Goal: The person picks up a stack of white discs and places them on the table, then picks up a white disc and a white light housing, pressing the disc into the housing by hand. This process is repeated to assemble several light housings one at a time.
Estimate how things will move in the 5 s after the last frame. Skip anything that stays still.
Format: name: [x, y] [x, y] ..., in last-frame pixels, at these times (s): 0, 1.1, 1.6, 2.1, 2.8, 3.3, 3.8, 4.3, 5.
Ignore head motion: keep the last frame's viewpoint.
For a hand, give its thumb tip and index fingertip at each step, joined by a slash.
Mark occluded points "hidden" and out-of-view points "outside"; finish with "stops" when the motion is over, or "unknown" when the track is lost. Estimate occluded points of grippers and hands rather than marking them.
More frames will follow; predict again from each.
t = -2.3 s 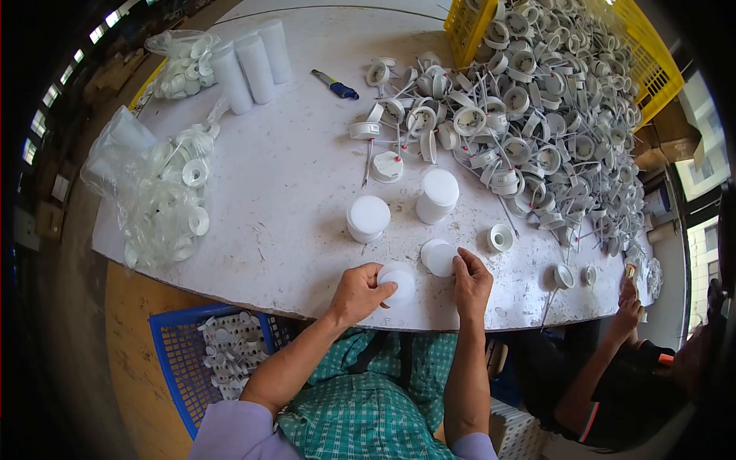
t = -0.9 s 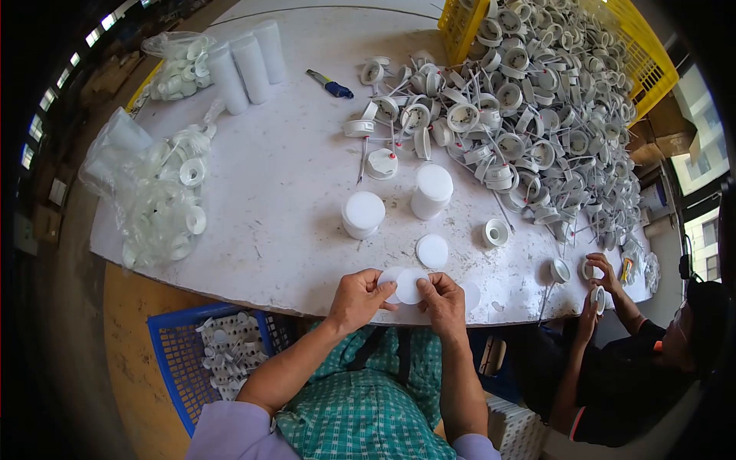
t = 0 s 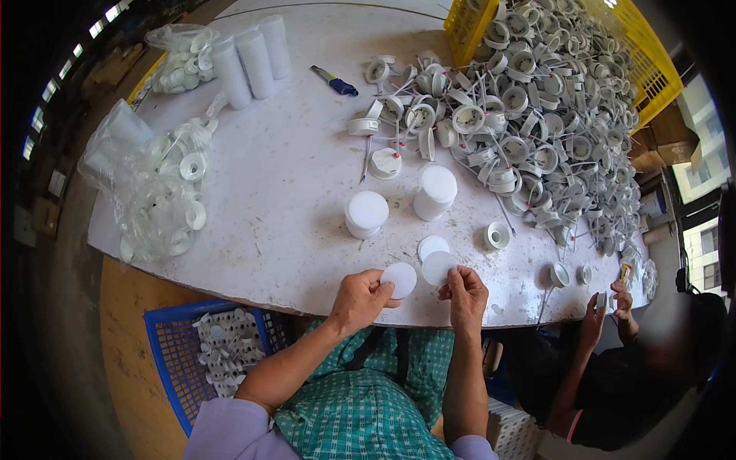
white plastic disc: [439, 269] [440, 253] [440, 253] hidden hidden hidden hidden hidden hidden
white plastic disc: [398, 281] [425, 252] [418, 243] [425, 248] [425, 248] [425, 248] [425, 248] hidden hidden
white plastic disc: [469, 299] [469, 299] [469, 299] [474, 322] [447, 318] [448, 315] [443, 255] hidden hidden
left hand: [392, 288]/[395, 286] [420, 257]/[417, 258] [421, 252]/[410, 255] [424, 262]/[409, 258] [443, 320]/[438, 319] [433, 311]/[438, 304] [373, 256]/[363, 228] [373, 235]/[349, 189] [371, 234]/[355, 193]
right hand: [449, 270]/[445, 271] [471, 280]/[481, 269] [458, 332]/[473, 309] [467, 329]/[476, 322] [457, 326]/[448, 321] [452, 324]/[458, 307] [452, 260]/[457, 245] [397, 226]/[405, 220] [381, 204]/[385, 207]

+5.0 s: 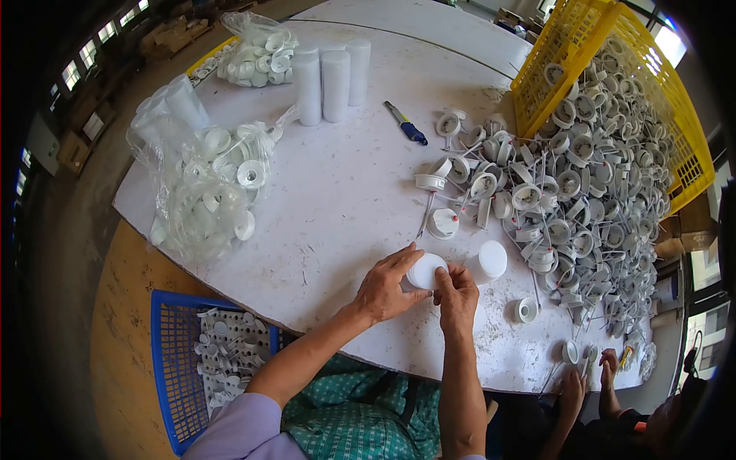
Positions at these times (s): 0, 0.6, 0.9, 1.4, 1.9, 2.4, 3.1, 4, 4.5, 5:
left hand: [424, 294]/[419, 253] [420, 295]/[413, 246] [417, 297]/[409, 247] [413, 289]/[409, 250] [415, 291]/[411, 246] [417, 298]/[411, 250] [424, 345]/[432, 323] [482, 325]/[471, 280] [340, 173]/[350, 140] [345, 144]/[352, 117]
right hand: [441, 269]/[442, 271] [439, 272]/[441, 275] [436, 272]/[450, 260] [405, 292]/[426, 247] [407, 293]/[434, 240] [412, 296]/[440, 244] [471, 367]/[489, 343] [453, 409]/[454, 402] [453, 402]/[454, 394] [454, 394]/[452, 391]

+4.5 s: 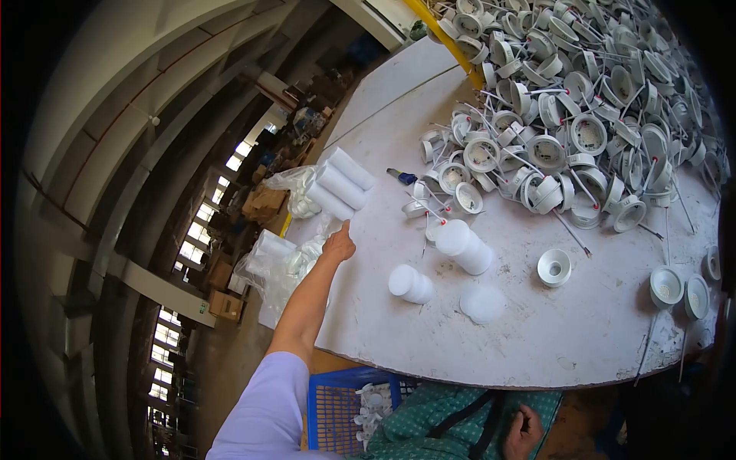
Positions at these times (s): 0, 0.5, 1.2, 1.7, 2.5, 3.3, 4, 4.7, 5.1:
left hand: [347, 243]/[346, 218] [361, 221]/[358, 200] [402, 209]/[398, 189] [433, 263]/[439, 234] [449, 266]/[470, 220] [458, 266]/[474, 220] [403, 300]/[413, 263] [404, 304]/[411, 265] [399, 305]/[403, 257]

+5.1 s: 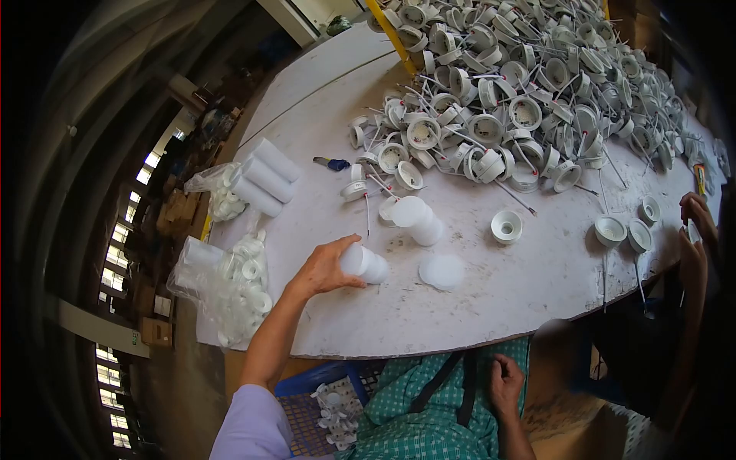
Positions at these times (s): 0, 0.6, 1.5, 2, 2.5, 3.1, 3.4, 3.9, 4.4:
white plastic disc: [352, 259] [387, 342] [425, 343] [420, 346] stops
left hand: [362, 287]/[357, 237] [391, 339]/[411, 337] [421, 348]/[416, 356] [419, 348]/[423, 354] [419, 346]/[423, 349] [410, 356]/[423, 354] [404, 350]/[410, 334] [420, 354]/[419, 356] [410, 348]/[416, 357]
right hand: [498, 364]/[496, 358] [444, 368]/[445, 353] [445, 343]/[444, 354] [441, 343]/[435, 350] [431, 347]/[433, 347] [441, 342]/[434, 338] [436, 345]/[428, 347] stops

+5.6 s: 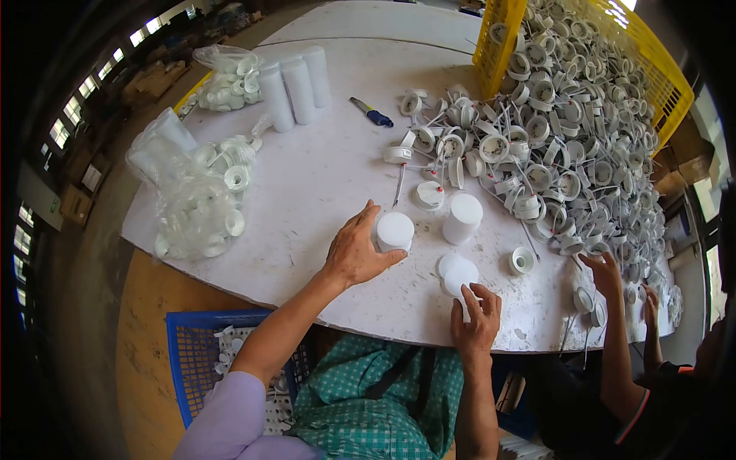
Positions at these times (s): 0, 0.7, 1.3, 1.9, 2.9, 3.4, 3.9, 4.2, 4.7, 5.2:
white plastic disc: [394, 229] [399, 254] [409, 298] [471, 273] [429, 315] [432, 317] [435, 322] [434, 324] [432, 322] [466, 276]
left hand: [398, 250]/[375, 207] [398, 274]/[388, 224] [406, 318]/[407, 274] [399, 307]/[403, 278] [429, 315]/[436, 322] [427, 316]/[424, 324] [427, 329]/[427, 317] [428, 325]/[426, 332] [423, 324]/[423, 327] [413, 311]/[413, 314]
right hand: [461, 304]/[464, 287] [423, 271]/[433, 254] [422, 294]/[420, 288] [478, 289]/[482, 281] [441, 329]/[440, 329] [443, 328]/[442, 329] [448, 330]/[449, 324] [446, 327]/[442, 326] [444, 328]/[440, 326] [474, 298]/[477, 288]

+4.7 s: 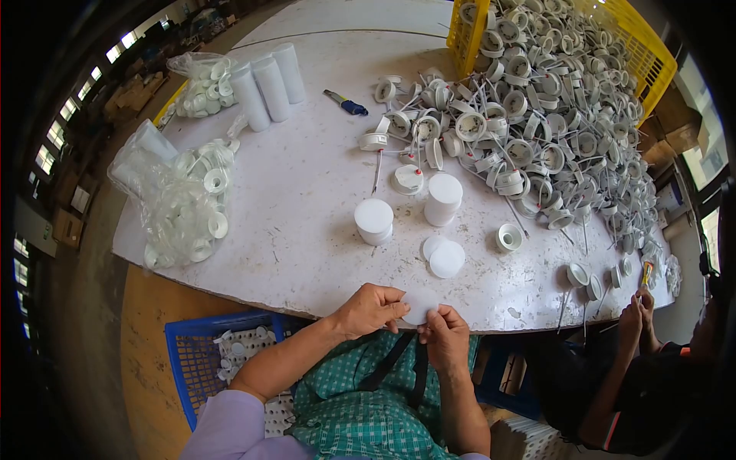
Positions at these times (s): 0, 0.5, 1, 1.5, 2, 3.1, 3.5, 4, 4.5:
white plastic disc: [419, 306] [449, 257] stops
white plastic disc: [373, 215] [373, 215] [373, 215] [373, 215] [371, 216] [395, 285] [399, 290] stops
left hand: [409, 309]/[410, 312] [398, 296]/[399, 300] [375, 264]/[369, 244] [359, 240]/[362, 218] [357, 232]/[358, 220] [393, 288]/[392, 284] [390, 290]/[393, 287] [391, 291]/[397, 287] [392, 297]/[388, 299]
right hand: [432, 311]/[428, 310] [460, 278]/[462, 268] [447, 281]/[446, 269] [440, 291]/[441, 277] [435, 294]/[433, 279] [413, 285]/[407, 289] [408, 290]/[405, 295] [415, 289]/[405, 294] [416, 294]/[413, 290]

